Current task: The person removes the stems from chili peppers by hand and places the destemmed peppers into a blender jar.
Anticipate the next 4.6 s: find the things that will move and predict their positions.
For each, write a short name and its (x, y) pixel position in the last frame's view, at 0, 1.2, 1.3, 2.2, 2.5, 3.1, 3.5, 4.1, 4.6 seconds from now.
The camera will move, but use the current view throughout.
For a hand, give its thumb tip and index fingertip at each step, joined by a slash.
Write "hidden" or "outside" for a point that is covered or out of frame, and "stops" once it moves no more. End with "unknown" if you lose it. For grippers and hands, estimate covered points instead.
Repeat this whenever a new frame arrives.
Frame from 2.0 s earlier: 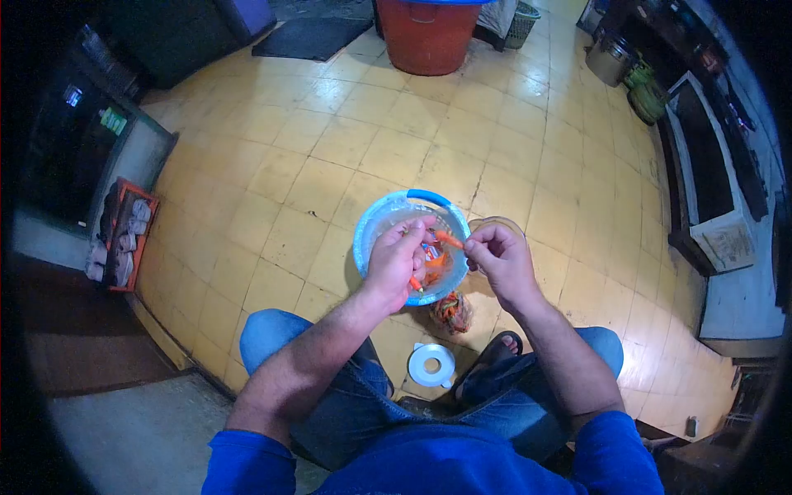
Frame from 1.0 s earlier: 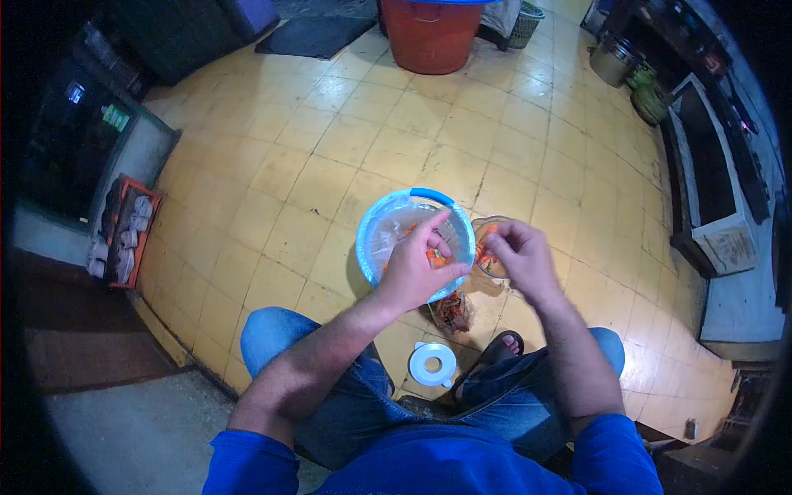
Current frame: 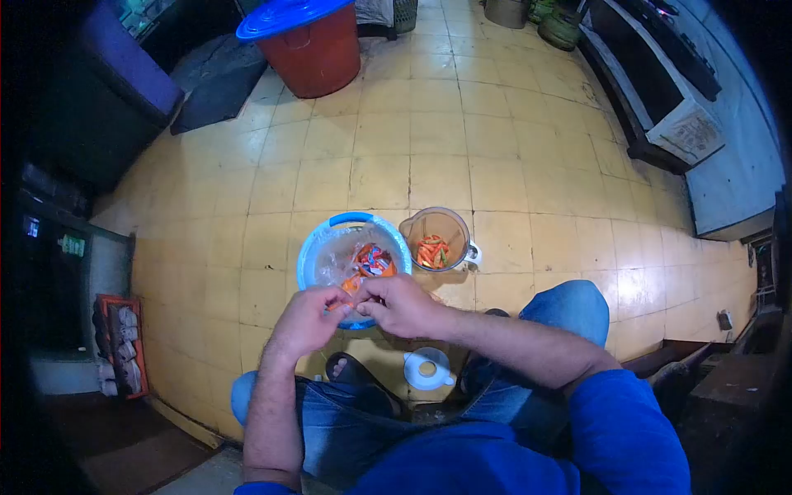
red chili pepper: hidden (370, 279) (374, 276) (346, 263) (338, 260) (373, 262) hidden hidden hidden
left hand: (348, 308)/(348, 306) (348, 262)/(367, 269) (367, 275)/(373, 276) (324, 264)/(325, 260) (332, 261)/(343, 256) (374, 277)/(358, 256) (319, 257)/(301, 240) (284, 266)/(276, 254) (324, 267)/(322, 256)
right hand: (362, 307)/(360, 302) (378, 281)/(385, 279) (382, 276)/(390, 274) (378, 267)/(366, 253) (364, 275)/(362, 269) (366, 267)/(362, 265) (427, 242)/(431, 234) (398, 351)/(398, 340) (376, 348)/(373, 342)

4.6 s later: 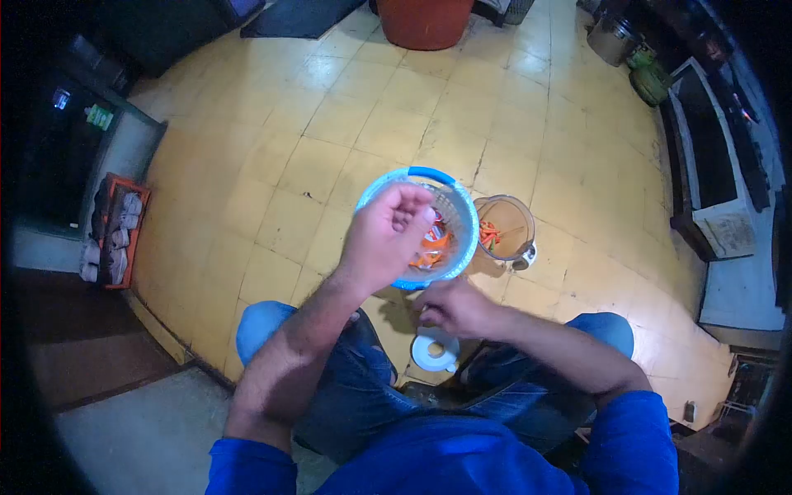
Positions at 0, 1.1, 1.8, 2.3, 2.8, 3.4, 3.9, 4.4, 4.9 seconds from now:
small yellow-orange chili pepper: hidden (420, 230) (505, 223) hidden hidden hidden hidden hidden hidden
left hand: (428, 213)/(427, 202) (416, 235)/(414, 228) (437, 243)/(429, 235) (421, 232)/(414, 221) (427, 230)/(419, 221) (425, 229)/(417, 219) (427, 226)/(422, 218) (425, 215)/(420, 211) (434, 210)/(450, 224)
right hand: (429, 316)/(426, 309) (451, 238)/(441, 230) (522, 224)/(517, 217) (443, 297)/(444, 289) (435, 295)/(434, 279) (435, 298)/(429, 280) (428, 292)/(423, 276) (446, 300)/(439, 295) (495, 313)/(483, 301)

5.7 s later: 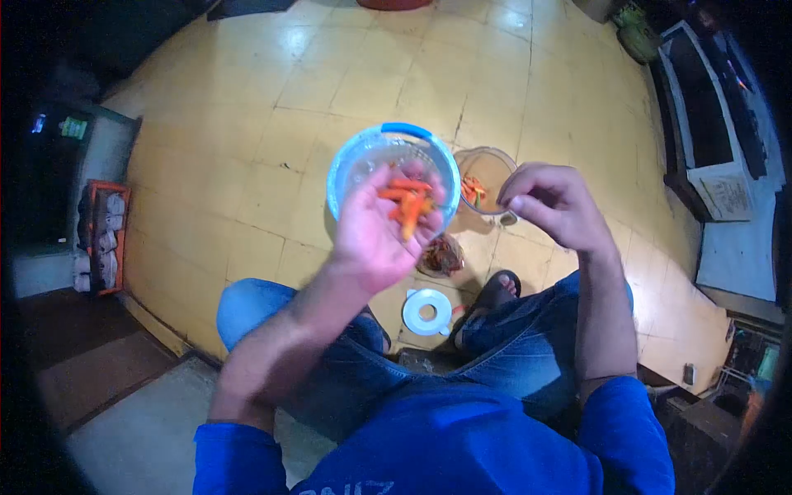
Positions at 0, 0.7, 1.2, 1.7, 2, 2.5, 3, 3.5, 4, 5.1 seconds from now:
handful of red and orange chili peppers: (407, 203) (313, 174) (367, 209) (399, 253) (393, 234) (406, 221) (434, 244) (410, 220) (402, 199) (399, 195)
red chili pepper: (458, 311) (433, 285) (415, 267) (438, 206) (416, 194) (470, 185) hidden hidden hidden hidden
left hand: (383, 169)/(414, 169) (292, 136)/(310, 133) (343, 149)/(372, 157) (410, 193)/(428, 198) (391, 176)/(412, 179) (408, 166)/(426, 170) (417, 175)/(466, 200) (440, 189)/(443, 187) (433, 186)/(432, 182) (425, 187)/(423, 176)
right hand: (508, 208)/(504, 197) (445, 304)/(448, 299) (450, 251)/(449, 248) (462, 201)/(465, 199) (438, 192)/(440, 192) (440, 188)/(432, 166) (450, 212)/(448, 207) (461, 184)/(462, 178) (455, 184)/(457, 183) (447, 186)/(458, 186)

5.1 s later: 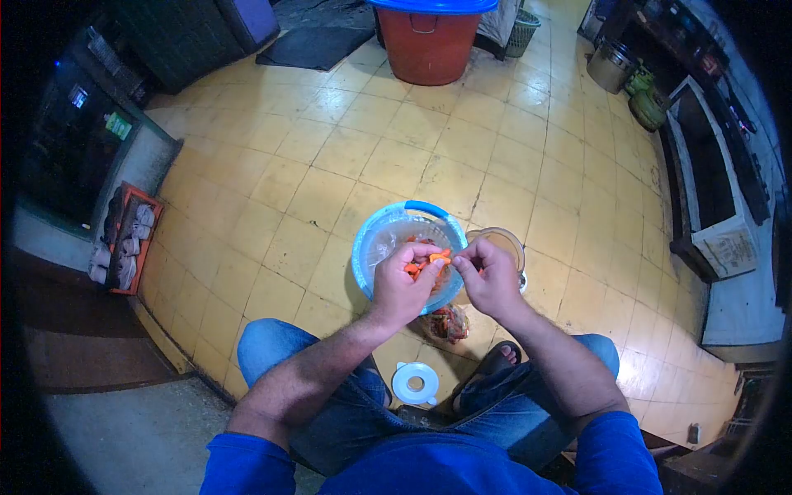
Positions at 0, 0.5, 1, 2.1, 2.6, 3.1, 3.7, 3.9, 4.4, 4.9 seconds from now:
handful of red and orange chili peppers: (415, 267) (411, 261) (420, 291) (420, 268) (420, 272) (414, 293) (414, 299) (412, 287) (412, 292) (404, 302)
left hand: (437, 263)/(435, 254) (431, 251)/(428, 245) (412, 241)/(448, 253) (444, 259)/(440, 257) (447, 266)/(447, 260) (436, 261)/(445, 261) (433, 250)/(444, 257) (411, 238)/(435, 247) (420, 242)/(428, 236) (432, 250)/(435, 254)
right hand: (455, 263)/(464, 264) (454, 258)/(454, 237) (483, 255)/(483, 242) (461, 267)/(466, 263) (462, 256)/(466, 254) (464, 245)/(461, 252) (459, 260)/(456, 249) (493, 241)/(496, 233) (435, 286)/(441, 291) (451, 275)/(452, 272)

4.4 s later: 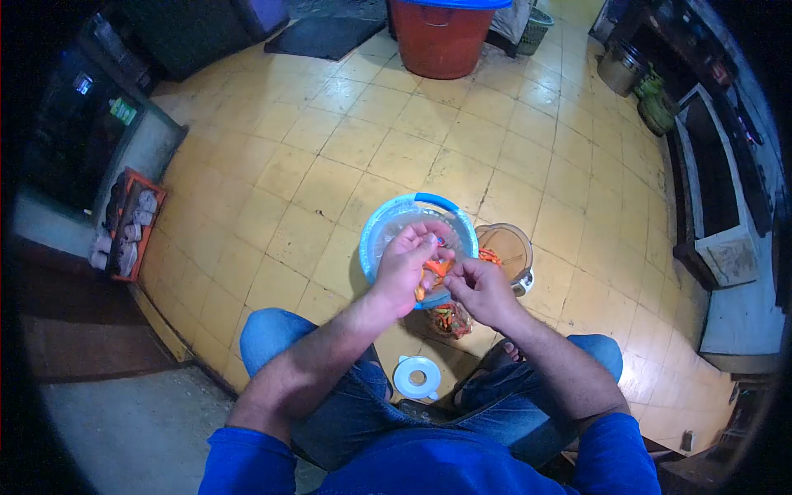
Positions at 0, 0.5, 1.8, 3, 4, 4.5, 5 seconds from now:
handful of red and orange chili peppers: (423, 285) (415, 295) (423, 281) (438, 271) (445, 275) (485, 245) hidden
orange chili pepper: (437, 267) (447, 264) (493, 239) hidden hidden hidden hidden
left hand: (433, 234)/(441, 229) (445, 243)/(447, 247) (428, 232)/(450, 245) (442, 273)/(445, 275) (440, 257)/(456, 248) (446, 253)/(457, 248) (437, 246)/(446, 244)
right hand: (446, 280)/(451, 284) (463, 269)/(465, 266) (501, 240)/(502, 233) (458, 282)/(455, 281) (455, 277)/(449, 253) (495, 253)/(492, 238) (510, 263)/(507, 253)

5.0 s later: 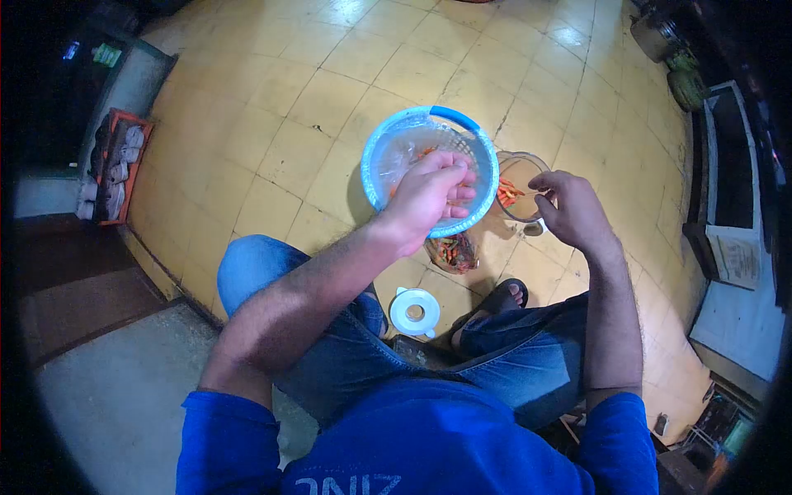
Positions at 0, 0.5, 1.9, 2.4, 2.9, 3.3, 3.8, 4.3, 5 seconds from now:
handful of red and yellow chili peppers: hidden hidden hidden hidden hidden (452, 262) (492, 193) (477, 188) (452, 166)
left hand: (461, 164)/(469, 163) (462, 163)/(470, 162) (452, 147)/(461, 146) (431, 131)/(440, 132) (431, 129)/(439, 127) (431, 125)/(443, 127) (466, 171)/(488, 173) (478, 182)/(481, 169) (449, 153)/(446, 143)
right hand: (541, 197)/(538, 186) (537, 201)/(535, 197) (461, 278)/(456, 274) (438, 252)/(437, 235) (437, 256)/(437, 252) (462, 273)/(458, 262) (509, 201)/(495, 184) (493, 187)/(482, 175) (492, 179)/(494, 154)

